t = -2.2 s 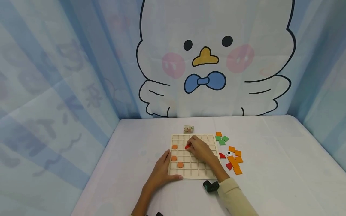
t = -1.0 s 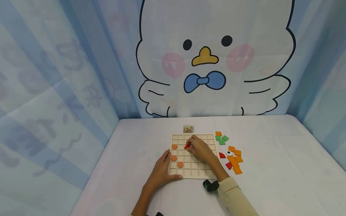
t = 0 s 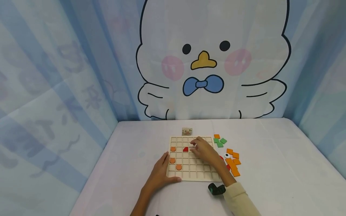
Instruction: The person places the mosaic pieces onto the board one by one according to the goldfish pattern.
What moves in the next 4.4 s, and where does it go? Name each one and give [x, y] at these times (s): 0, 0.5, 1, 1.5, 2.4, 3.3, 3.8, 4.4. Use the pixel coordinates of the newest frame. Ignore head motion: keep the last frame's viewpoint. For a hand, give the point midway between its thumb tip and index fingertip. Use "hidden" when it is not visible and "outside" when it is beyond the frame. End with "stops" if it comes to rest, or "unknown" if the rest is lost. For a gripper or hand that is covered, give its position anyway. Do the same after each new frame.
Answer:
orange square tile: [229, 161] hidden hidden hidden [228, 161] [227, 160] [227, 159] [216, 156]
right hand: [191, 146] [202, 147] [216, 150] [224, 157] [228, 160] [226, 160] [226, 160] [215, 157]

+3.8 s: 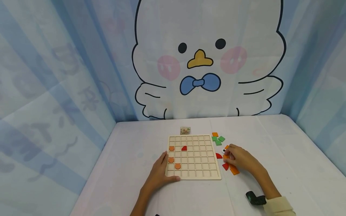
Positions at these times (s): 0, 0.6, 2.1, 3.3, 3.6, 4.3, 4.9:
orange square tile: [226, 157] [215, 154] [184, 153] stops
right hand: [224, 158] [213, 155] [183, 153] [183, 153] [184, 153] [191, 151] [211, 149]

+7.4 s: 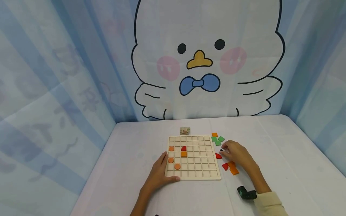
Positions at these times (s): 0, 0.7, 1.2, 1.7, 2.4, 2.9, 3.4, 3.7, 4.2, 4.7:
white eye tile with black dot: [222, 151] [205, 152] [194, 156] [184, 158] stops
right hand: [221, 151] [206, 152] [194, 157] [185, 159] [185, 159] [185, 160] [184, 160] [185, 159] [189, 155] [201, 150]

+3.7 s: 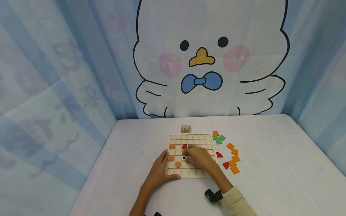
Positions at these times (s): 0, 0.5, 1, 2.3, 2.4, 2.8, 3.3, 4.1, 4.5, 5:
right hand: [185, 157] [190, 154] [202, 149] [218, 154] [219, 153] [220, 153] [220, 152] [221, 154] [222, 153] [215, 153]

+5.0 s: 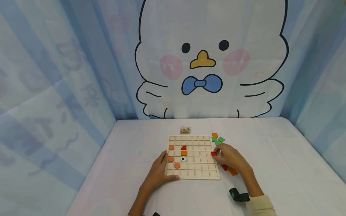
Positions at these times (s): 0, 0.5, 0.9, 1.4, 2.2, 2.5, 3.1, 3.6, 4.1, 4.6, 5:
red quarter-circle tile: [214, 154] [205, 156] [199, 158] [189, 161] [185, 165] stops
right hand: [214, 155] [206, 156] [199, 159] [190, 162] [185, 165] [185, 165] [185, 165] [191, 161] [208, 153] [227, 147] [229, 149]

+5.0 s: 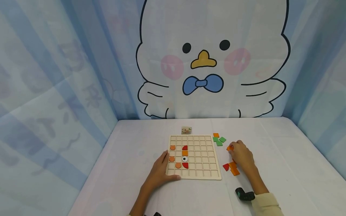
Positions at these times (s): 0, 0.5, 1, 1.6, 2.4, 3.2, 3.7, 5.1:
orange square tile: [230, 148] [229, 149] [224, 150] [208, 149] [193, 152] stops
right hand: [230, 149] [229, 151] [224, 150] [207, 150] [192, 152] [190, 153] [191, 153] [224, 151]

